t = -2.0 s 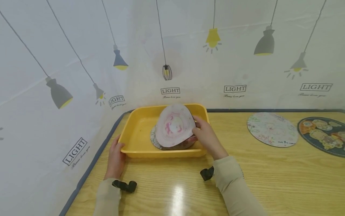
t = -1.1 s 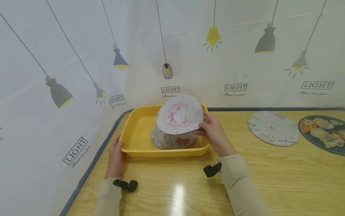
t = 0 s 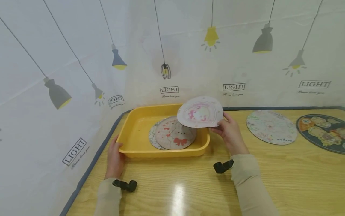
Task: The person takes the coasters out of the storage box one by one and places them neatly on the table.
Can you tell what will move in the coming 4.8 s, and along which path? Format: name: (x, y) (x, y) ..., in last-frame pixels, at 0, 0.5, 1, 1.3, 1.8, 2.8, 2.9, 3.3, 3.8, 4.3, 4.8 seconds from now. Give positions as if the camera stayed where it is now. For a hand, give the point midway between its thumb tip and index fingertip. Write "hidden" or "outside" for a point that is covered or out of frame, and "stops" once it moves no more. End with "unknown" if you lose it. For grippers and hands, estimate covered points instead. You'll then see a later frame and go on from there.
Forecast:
pale pink cartoon coaster: (200, 112) (213, 111) (221, 112) (224, 116) (231, 116) (226, 122) stops
right hand: (217, 115) (229, 115) (237, 118) (238, 121) (244, 122) (239, 122) (240, 122) stops

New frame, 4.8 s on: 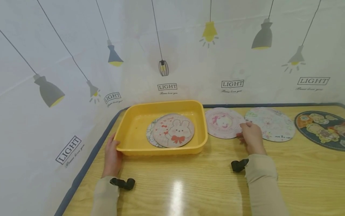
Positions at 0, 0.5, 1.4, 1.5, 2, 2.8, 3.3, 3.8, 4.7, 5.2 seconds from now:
right hand: (240, 122) (241, 122) (230, 110) (227, 110) (217, 108) (197, 111) (185, 121) (181, 130) (180, 133) (179, 134)

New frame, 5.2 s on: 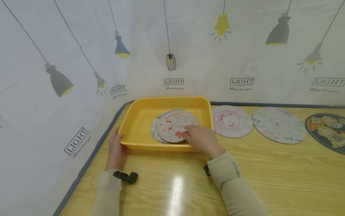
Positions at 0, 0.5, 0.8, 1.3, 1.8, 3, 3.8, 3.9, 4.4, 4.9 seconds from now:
right hand: (184, 131) (185, 130) (187, 131) (189, 130) (188, 129) (186, 128) (191, 121) (190, 121) (189, 123) (188, 122)

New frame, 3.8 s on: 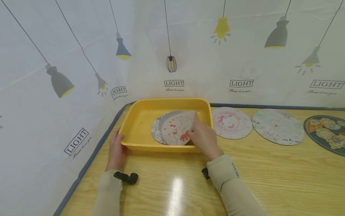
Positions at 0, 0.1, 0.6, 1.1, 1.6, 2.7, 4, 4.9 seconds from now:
bunny coaster with red bow: (178, 128) (178, 129) (178, 128) (177, 129) (178, 126) (180, 121) stops
right hand: (191, 122) (191, 122) (189, 124) (188, 123) (190, 119) (196, 114) (198, 113) (200, 114)

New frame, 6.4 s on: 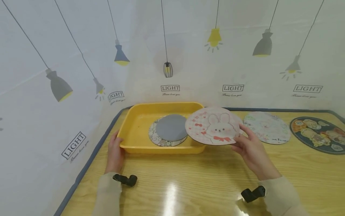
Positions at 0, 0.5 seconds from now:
bunny coaster with red bow: (215, 126) (238, 132)
right hand: (234, 128) (259, 137)

